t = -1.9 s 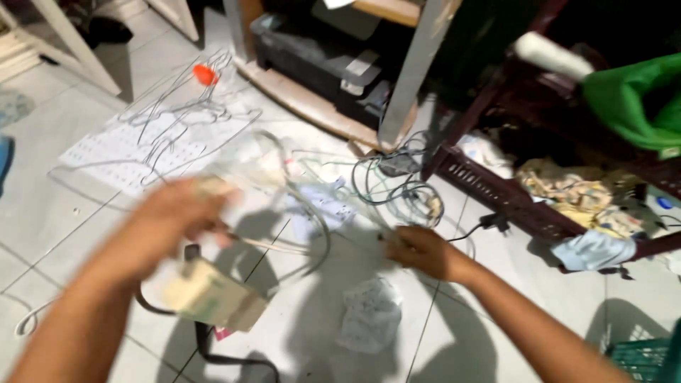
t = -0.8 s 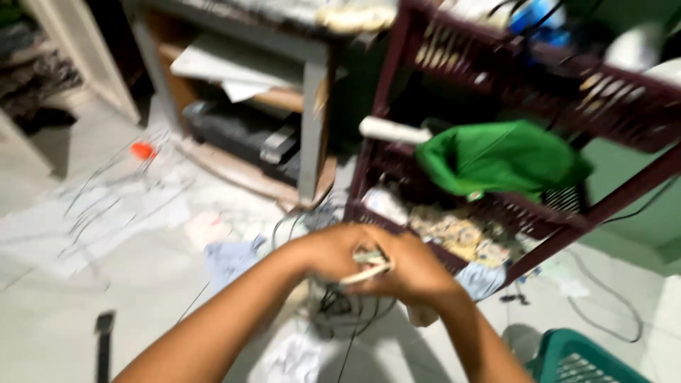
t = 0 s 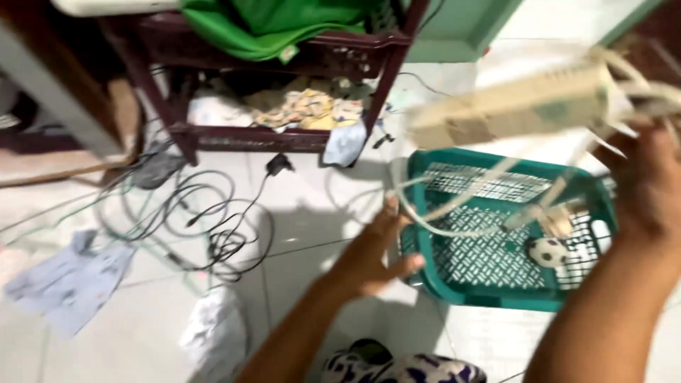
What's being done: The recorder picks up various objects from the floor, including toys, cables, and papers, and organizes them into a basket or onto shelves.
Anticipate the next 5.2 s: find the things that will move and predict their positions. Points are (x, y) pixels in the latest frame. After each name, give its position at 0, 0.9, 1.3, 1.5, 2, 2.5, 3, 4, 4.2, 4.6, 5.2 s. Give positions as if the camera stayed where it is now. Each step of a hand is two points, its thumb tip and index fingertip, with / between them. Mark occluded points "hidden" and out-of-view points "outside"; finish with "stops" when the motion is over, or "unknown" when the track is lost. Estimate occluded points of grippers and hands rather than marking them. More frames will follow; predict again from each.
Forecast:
cream power strip with cord: (511, 106) (388, 237) stops
crumpled white paper: (215, 332) (207, 346) outside outside stops
black cable with power adapter: (234, 236) (234, 236) (234, 236) (230, 254) (225, 252) (186, 294) (179, 251) (428, 8) (297, 38) hidden outside
green wire hanger: hidden (174, 274) (174, 274) (174, 274) (174, 274) (174, 274) (154, 297) outside stops
left hand: (414, 264)/(407, 217) (242, 367)/(241, 333) (146, 378)/(130, 349) (171, 379)/(157, 345) (219, 336)/(201, 311) (229, 317)/(205, 290) (169, 311)/(167, 307) (173, 226)/(193, 226) (171, 185)/(192, 172) (237, 150)/(224, 107) (114, 123)/outside
right hand: (647, 131)/(632, 117) (335, 220)/(358, 207) (282, 187)/(267, 174) (291, 184)/(274, 167) (289, 209)/(286, 203) (247, 277)/(216, 277) (265, 208)/(260, 202) unknown

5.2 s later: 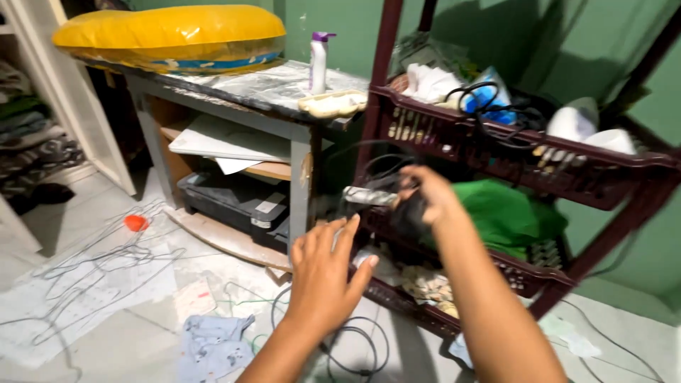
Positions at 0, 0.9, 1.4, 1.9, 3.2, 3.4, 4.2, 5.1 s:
green plastic basket: outside outside outside outside outside outside (359, 377) (359, 377)
light blue printed cloth: (216, 347) (216, 347) (216, 347) (216, 347) (216, 347) (211, 347) (329, 293) hidden
green wire hanger: (247, 378) (247, 378) (247, 378) outside outside outside outside hidden
left hand: (373, 261)/(353, 218) (310, 292)/(301, 255) outside outside outside/(257, 377) outside/(242, 380) (273, 309)/(275, 296) outside
right hand: (407, 171)/(404, 175) (422, 170)/(427, 168) (329, 355)/(323, 343) outside outside outside (340, 272)/(344, 266) outside

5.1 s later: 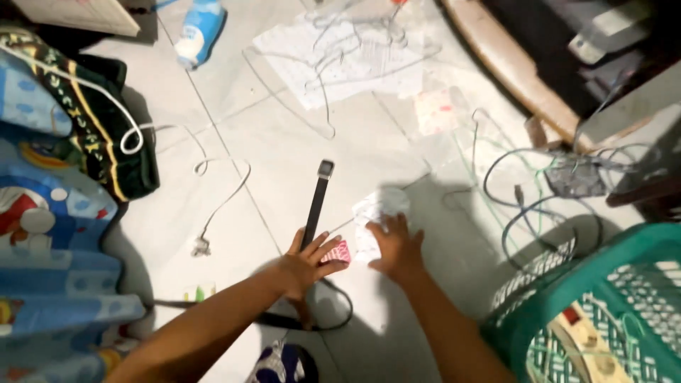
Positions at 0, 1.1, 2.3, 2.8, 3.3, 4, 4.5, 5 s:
green plastic basket: (596, 314) (559, 326) (551, 330) (551, 330) (551, 330) (414, 255) (186, 170) (212, 154)
crumpled white paper: (380, 221) (287, 187) stops
black belt: (309, 239) (257, 170) (272, 210) stops
thin silver wire hanger: hidden hidden (187, 336) (494, 254) (554, 370) hidden hidden hidden
left hand: (302, 322)/(342, 265) (294, 62)/(282, 33) (278, 266)/(271, 246) outside (349, 242)/(351, 211) (299, 181)/(308, 133) (187, 48)/(165, 36) (234, 76)/(210, 51)
right hand: (373, 261)/(366, 219) (417, 261)/(444, 258) (450, 261)/(456, 242) (518, 288)/(497, 259) (539, 317)/(558, 295) (320, 272)/(319, 226) (371, 163)/(381, 175) (388, 37)/(399, 28)

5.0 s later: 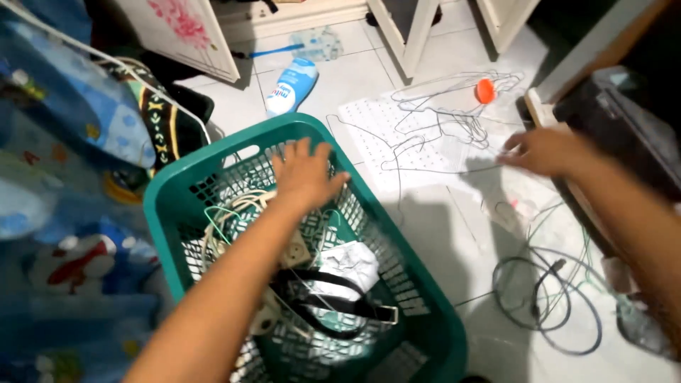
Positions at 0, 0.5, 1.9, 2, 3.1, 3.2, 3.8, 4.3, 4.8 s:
grey wire hanger: (370, 160) (376, 162) (344, 297) (344, 297) (344, 297) (344, 297) hidden hidden hidden
silver wire hanger: (442, 157) (442, 157) (444, 166) (432, 187) (442, 111) (434, 94) hidden hidden hidden
bunch of pale wire hangers: (458, 104) (458, 104) (458, 104) (458, 104) (458, 104) (458, 104) (458, 104) (458, 104) (448, 138)
orange oval comb: (485, 91) (485, 91) (485, 91) (485, 91) (485, 91) (485, 91) (485, 91) (485, 91) (472, 135)
left hand: (348, 180)/(328, 147) (318, 193)/(297, 174) (290, 230)/(248, 214) (294, 221)/(252, 203) (279, 198)/(265, 191) (271, 189)/(262, 184) (375, 174)/(362, 156) (409, 191)/(394, 175) (411, 190)/(397, 174)
right hand: (499, 165)/(508, 155) (388, 176)/(401, 168) (434, 184)/(434, 176) (422, 194)/(423, 192) (428, 126)/(426, 120) (437, 99)/(429, 91) (419, 149)/(420, 134) (469, 142)/(482, 135) (420, 162)/(434, 140)

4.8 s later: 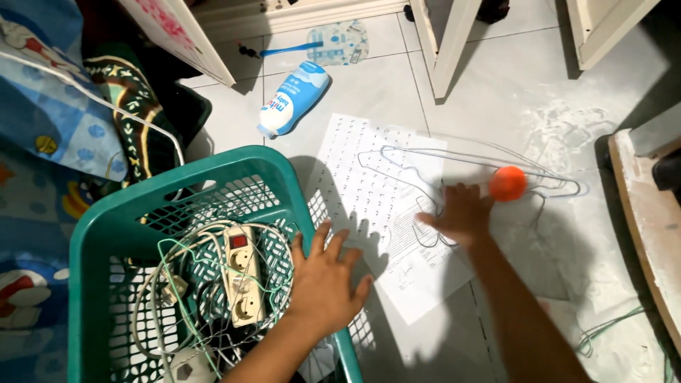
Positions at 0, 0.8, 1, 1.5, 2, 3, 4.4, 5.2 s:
green wire hanger: (606, 330) (606, 330) (606, 330) (606, 330) (609, 342) (614, 370) (207, 291) (178, 315)
bunch of pale wire hangers: (473, 181) (470, 219) (465, 218) (249, 311) outside (212, 342) stops
blue-grey cable: hidden hidden hidden hidden hidden outside (421, 338) outside
orange oval comb: (508, 183) (519, 239) (532, 227) (421, 222) stops
left hand: (368, 281)/(359, 251) (348, 330)/(351, 297) (300, 330)/(304, 302) (55, 359)/(44, 329) outside/(181, 360) outside/(378, 368) (209, 345)/(134, 324) (329, 338)/(323, 333)
right hand: (422, 214)/(447, 187) (425, 240)/(428, 223) (423, 224)/(427, 206) outside (311, 314)/(311, 294) outside (406, 351)/(416, 311) outside

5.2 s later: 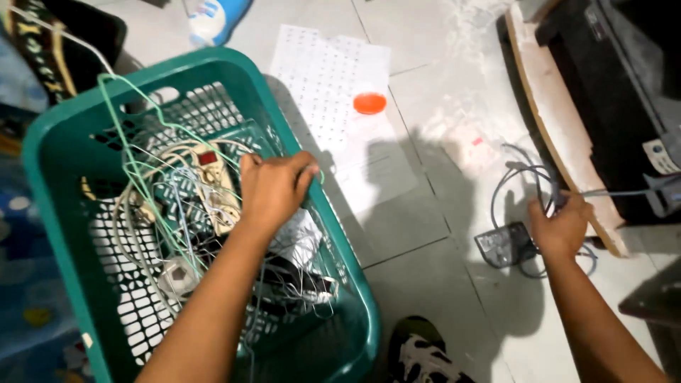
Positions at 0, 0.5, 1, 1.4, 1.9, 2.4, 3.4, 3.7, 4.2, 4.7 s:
green wire hanger: (176, 170) (163, 153) (190, 232) (174, 217) hidden hidden (201, 253) stops
blue-grey cable: (537, 213) (532, 217) (504, 190) (533, 168) outside outside outside hidden hidden hidden
small dark rectangular tray: (504, 245) (504, 245) (504, 245) (504, 245) (504, 245) (504, 245) (498, 261) (471, 195) (237, 270) (237, 270)
thin dark paintbrush: hidden hidden (577, 270) (577, 270) (577, 270) (577, 270) (533, 249) (520, 203) (316, 216) (286, 232)
left hand: (315, 169)/(309, 170) (304, 173)/(311, 170) (298, 143)/(297, 138) (263, 145)/(257, 142) (364, 128)/(356, 103) (478, 159)/(491, 127) (460, 211)/(470, 180) (363, 186)/(361, 156) (200, 157)/(206, 152) (210, 175)/(210, 166)
right hand: (529, 197)/(557, 193) (523, 227)/(574, 215) (521, 199)/(551, 196) (535, 177)/(569, 174) outside outside (508, 269)/(529, 259) (500, 208)/(499, 217) (305, 230)/(293, 190) (372, 116)/(371, 94)

